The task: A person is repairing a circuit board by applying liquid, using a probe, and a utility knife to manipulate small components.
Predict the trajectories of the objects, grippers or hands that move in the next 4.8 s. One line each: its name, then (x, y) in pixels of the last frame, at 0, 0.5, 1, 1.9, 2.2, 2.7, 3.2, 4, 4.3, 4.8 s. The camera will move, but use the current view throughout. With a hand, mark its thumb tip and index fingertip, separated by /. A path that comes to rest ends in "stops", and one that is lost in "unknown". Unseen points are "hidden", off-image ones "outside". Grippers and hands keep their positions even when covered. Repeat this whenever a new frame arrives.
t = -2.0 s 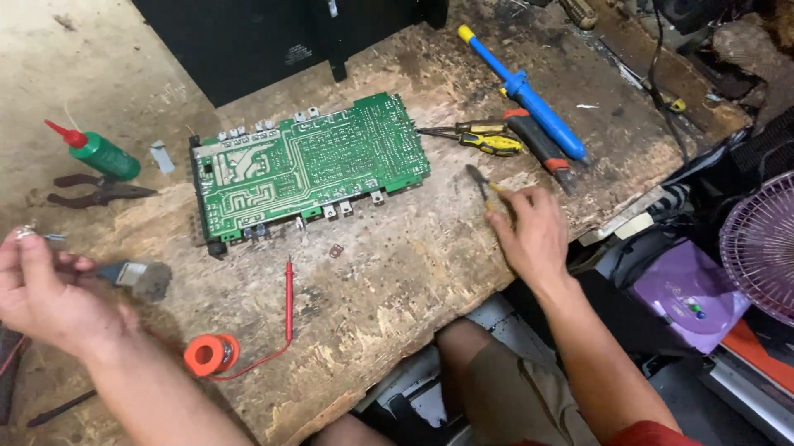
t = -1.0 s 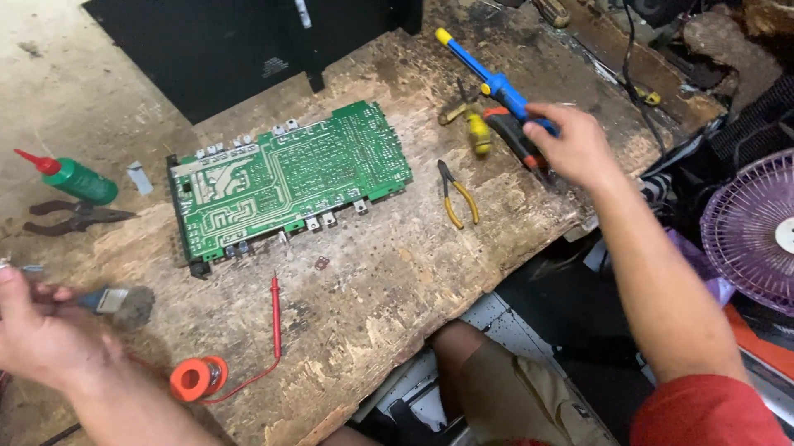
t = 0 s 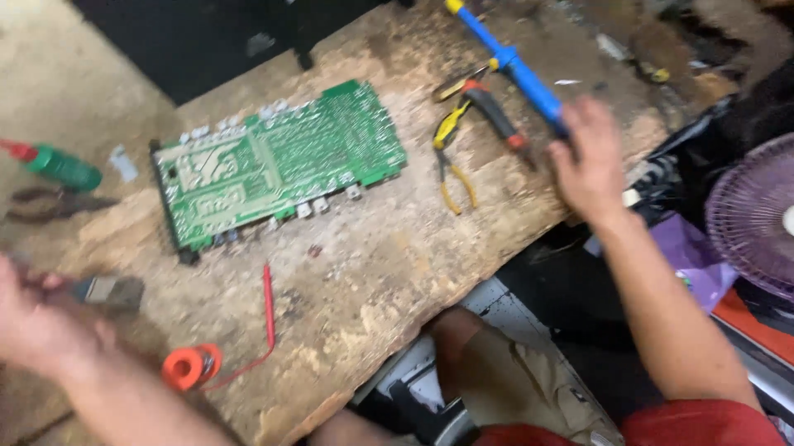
green circuit board: (280, 166) (280, 166) (280, 166) (249, 127) (267, 152) (271, 147) stops
small metal potentiometer: outside outside outside outside outside (6, 235) (34, 227) (243, 202) stops
small brown contact wafer: (314, 250) (314, 250) (314, 250) (314, 250) (314, 250) (306, 249) (314, 250) (275, 187) (271, 197) (260, 200)
left hand: (6, 264)/(20, 280) (12, 244)/outside (20, 243)/outside (21, 247)/outside (20, 245)/outside (29, 243)/outside (50, 231)/(8, 225) (244, 216)/(231, 194) stops
right hand: (555, 144)/(563, 110) (554, 148)/(550, 122) (456, 171)/(460, 144) (358, 111)/(350, 93) (360, 168)/(340, 143) (300, 251)/(302, 242) (322, 255)/(316, 258) (269, 177)/(269, 168) (265, 193)/(264, 177) (259, 198)/(255, 183)

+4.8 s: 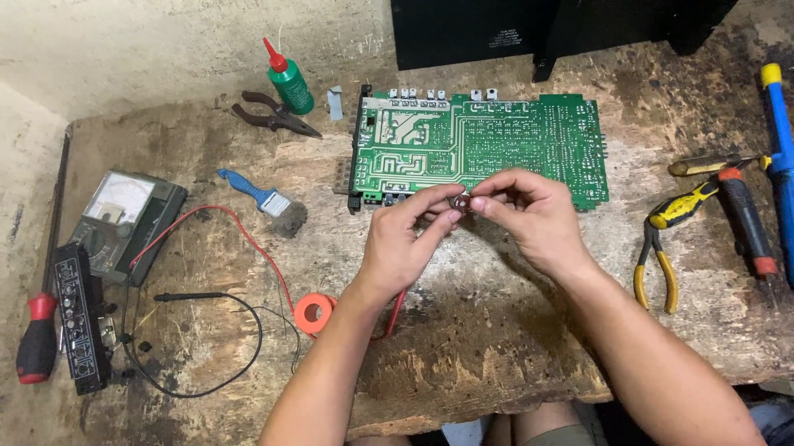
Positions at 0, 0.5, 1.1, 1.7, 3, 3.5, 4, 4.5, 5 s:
small metal potentiometer: (459, 202) (458, 204) (456, 210) (455, 209) (456, 207) (455, 209) (461, 217) (476, 251) (478, 260)
small tan-handled screwdriver: (703, 165) (703, 165) (703, 165) (703, 165) (703, 165) (703, 165) (703, 165) (693, 170) (684, 174)
left hand: (450, 215)/(459, 192) (455, 218)/(461, 194) (449, 213)/(462, 201) (445, 216)/(456, 199) (449, 216)/(457, 200) (452, 216)/(456, 202) (459, 224)/(468, 215) (471, 256)/(479, 250) (475, 261)/(480, 259)
right hand: (472, 204)/(476, 187) (472, 205)/(474, 191) (465, 209)/(470, 201) (467, 207)/(468, 202) (463, 206)/(464, 196) (462, 208)/(459, 205) (465, 219)/(468, 206) (629, 153)/(625, 144) (697, 142)/(719, 149)

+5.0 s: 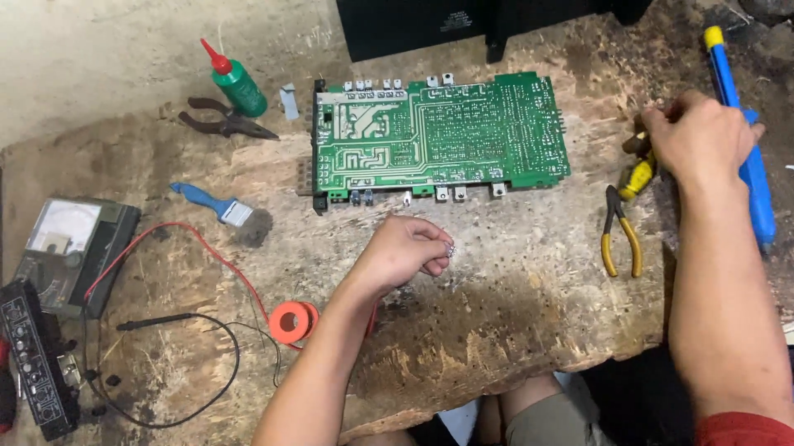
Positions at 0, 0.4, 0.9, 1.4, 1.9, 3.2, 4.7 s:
small tan-handled screwdriver: (638, 142) (602, 133) (474, 233) (480, 244) (471, 250) (514, 246) (527, 236)
right hand: (646, 111)/(667, 116) (604, 156)/(599, 110) (488, 233)/(472, 232) (477, 246)/(456, 240) (478, 255)/(462, 249) (468, 248)/(456, 243) (466, 248)/(469, 249)

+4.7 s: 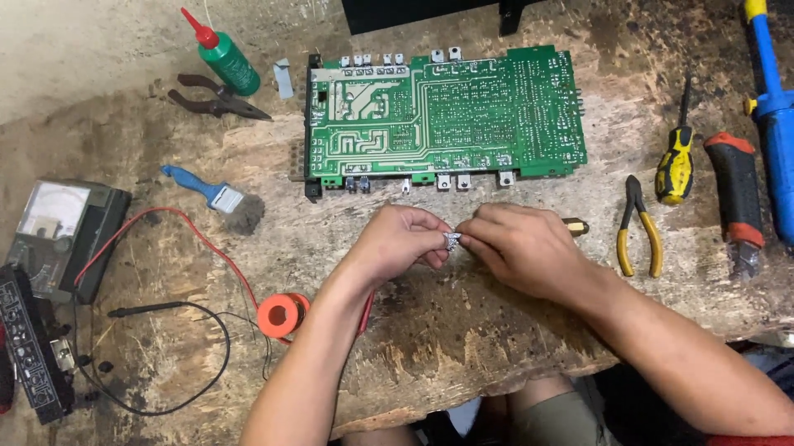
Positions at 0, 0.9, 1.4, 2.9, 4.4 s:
small metal potentiometer: (452, 240) (440, 236) (433, 226) stops
small tan-handled screwdriver: (533, 229) (530, 219) (521, 230) (514, 240) (518, 240)
left hand: (443, 245)/(449, 238) (438, 233)/(453, 230) (428, 234)/(434, 222) (426, 221)/(435, 220) (429, 225)/(440, 223)
right hand: (467, 240)/(469, 241) (479, 215)/(470, 207) (473, 228)/(457, 221) (461, 232)/(451, 236) (459, 236)/(452, 240)

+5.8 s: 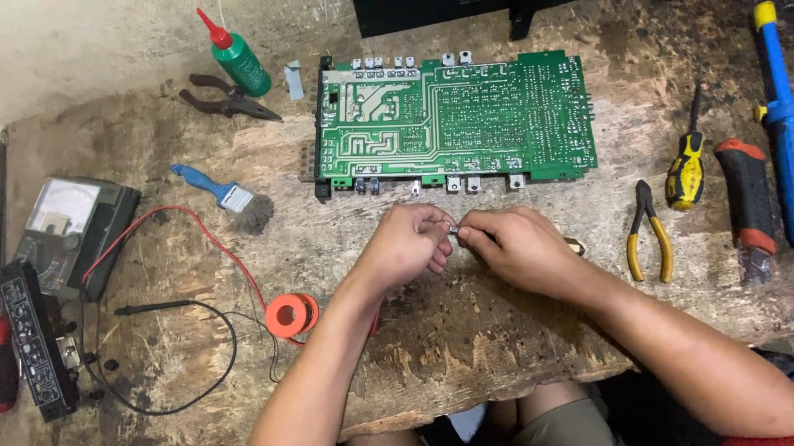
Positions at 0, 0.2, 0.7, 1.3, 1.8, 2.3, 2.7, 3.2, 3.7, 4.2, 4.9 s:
right hand: (463, 234)/(477, 248) (464, 236)/(478, 248) (466, 237)/(473, 253) (477, 224)/(469, 235) (469, 229)/(471, 242) (473, 231)/(476, 244) (474, 234)/(480, 248) (469, 230)/(474, 246) (479, 233)/(462, 233) (479, 225)/(480, 228) (475, 228)/(482, 257)

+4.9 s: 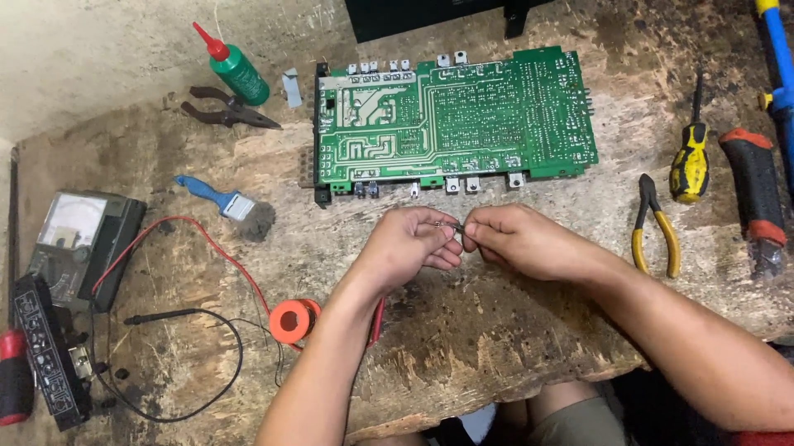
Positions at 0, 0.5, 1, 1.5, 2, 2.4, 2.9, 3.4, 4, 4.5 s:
small metal potentiometer: (449, 227) (449, 229) (449, 230) (447, 231) (449, 229) (447, 218) (457, 221) (474, 228) (392, 179) (437, 192)
small tan-handled screwdriver: (515, 237) (513, 238) (514, 234) (515, 229) (519, 231) (515, 228) (524, 216) (528, 223) (529, 193) (511, 204)
left hand: (449, 232)/(454, 224) (452, 232)/(456, 224) (450, 236)/(457, 230) (459, 250)/(459, 226) (457, 243)/(461, 219) (453, 238)/(462, 212) (463, 241)/(478, 219) (471, 238)/(486, 238) (378, 173)/(409, 165) (434, 198)/(447, 183)
right hand: (475, 228)/(483, 257) (474, 235)/(464, 254) (465, 236)/(469, 260) (485, 225)/(503, 256) (490, 231)/(498, 261) (486, 227)/(498, 262) (492, 230)/(484, 217) (491, 229)/(481, 218) (533, 186)/(504, 192) (517, 230)/(516, 176)

